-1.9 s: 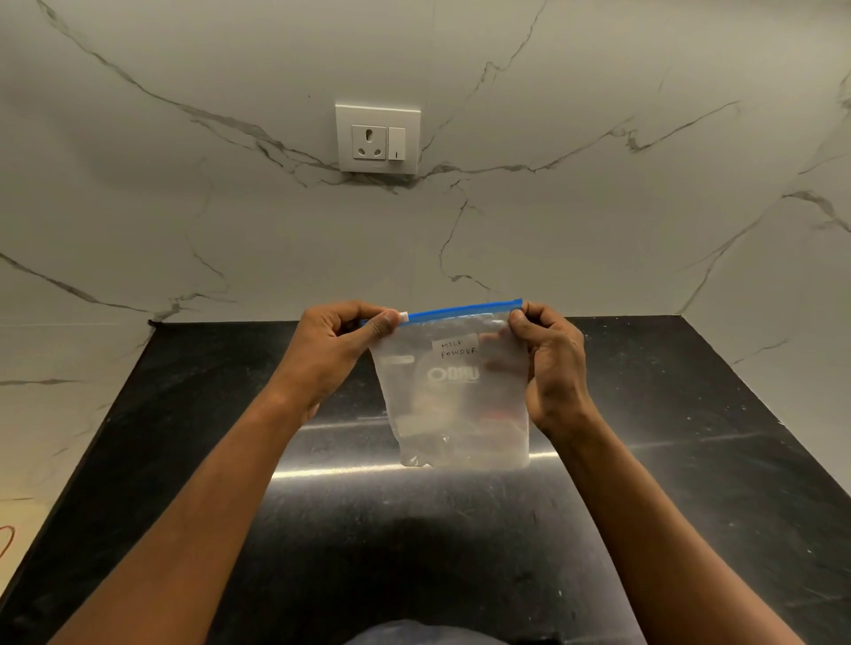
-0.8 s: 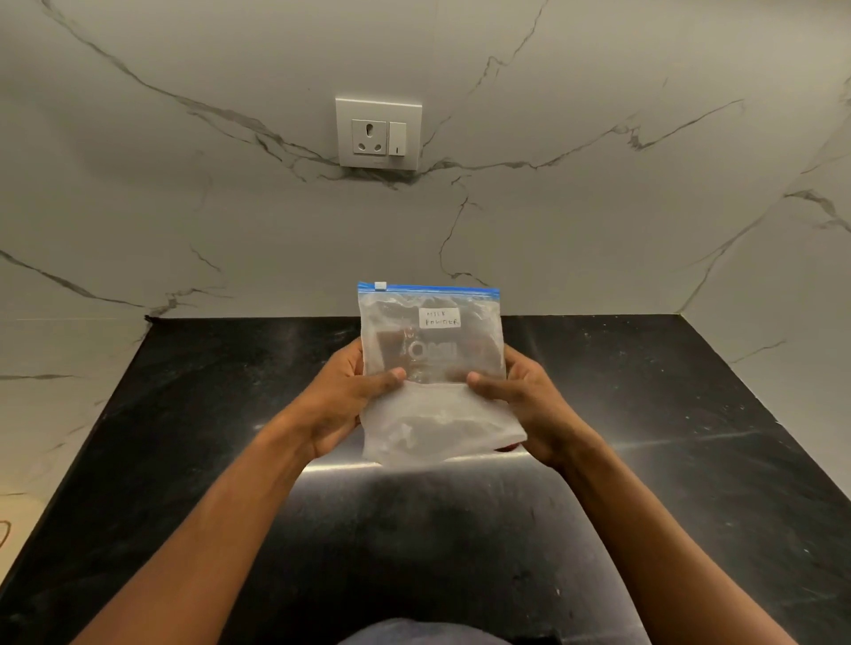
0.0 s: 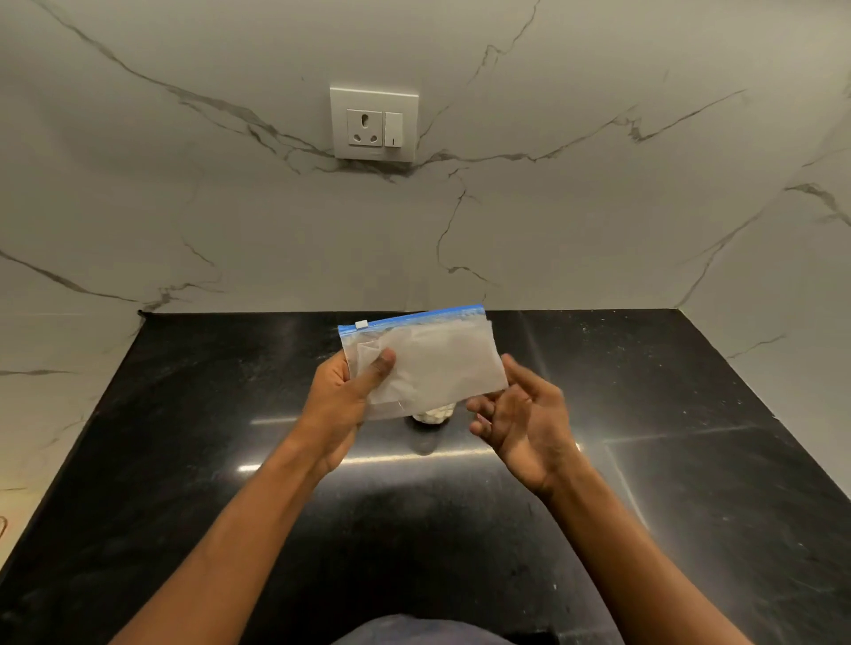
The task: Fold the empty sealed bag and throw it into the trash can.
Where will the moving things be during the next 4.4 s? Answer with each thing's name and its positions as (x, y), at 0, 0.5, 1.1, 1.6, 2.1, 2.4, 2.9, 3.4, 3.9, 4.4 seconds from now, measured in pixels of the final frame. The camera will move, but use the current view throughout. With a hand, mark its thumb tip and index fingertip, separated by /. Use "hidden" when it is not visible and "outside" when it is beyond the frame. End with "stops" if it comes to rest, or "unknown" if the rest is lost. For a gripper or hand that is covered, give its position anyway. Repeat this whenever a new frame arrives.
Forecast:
clear zip bag with blue seal: (423, 362) (445, 377) (426, 400) (409, 381) (354, 449) (203, 536) outside outside outside outside
left hand: (391, 354)/(393, 341) (424, 378)/(423, 366) (434, 369)/(446, 358) (383, 368)/(397, 351) (336, 409)/(329, 413) (176, 492)/(179, 491) outside outside outside outside
right hand: (498, 360)/(465, 362) (456, 363)/(473, 347) (428, 404)/(432, 356) (425, 428)/(431, 367) (376, 450)/(370, 444) (261, 521)/(254, 522) outside outside outside outside

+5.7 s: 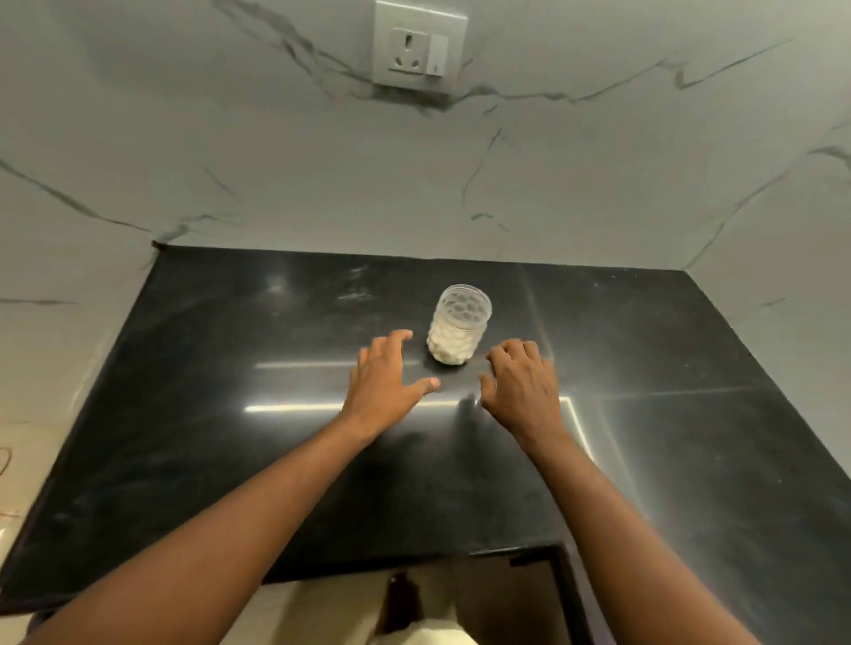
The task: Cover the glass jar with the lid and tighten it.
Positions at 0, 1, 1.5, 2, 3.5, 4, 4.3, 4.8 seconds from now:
textured glass jar of white powder: (457, 326) (446, 338) (445, 338) (450, 338) stops
round red lid: hidden (486, 295) (471, 297) (469, 298) stops
left hand: (439, 382)/(410, 334) (483, 348)/(445, 303) stops
right hand: (486, 376)/(494, 370) (469, 323)/(491, 303) (459, 328)/(456, 278) (451, 317)/(467, 278) (465, 334)/(435, 286) (473, 340)/(430, 299) (427, 297)/(479, 298) (432, 299)/(475, 299)

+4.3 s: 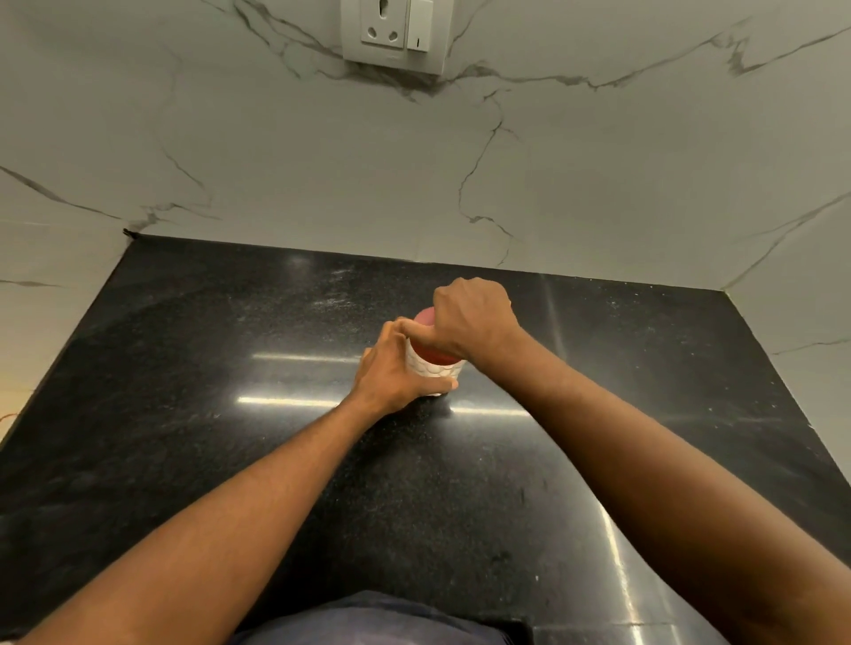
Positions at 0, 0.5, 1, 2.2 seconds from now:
textured glass jar of white powder: (433, 363) (434, 363) (431, 363) (348, 303)
round red lid: (436, 334) (436, 334) (434, 335) (349, 270)
left hand: (460, 384)/(424, 326) (459, 386)/(423, 330) (458, 383)/(422, 333) (366, 325)/(330, 270)
right hand: (396, 319)/(457, 325) (403, 322)/(455, 323) (442, 359)/(415, 305) (370, 314)/(383, 288)

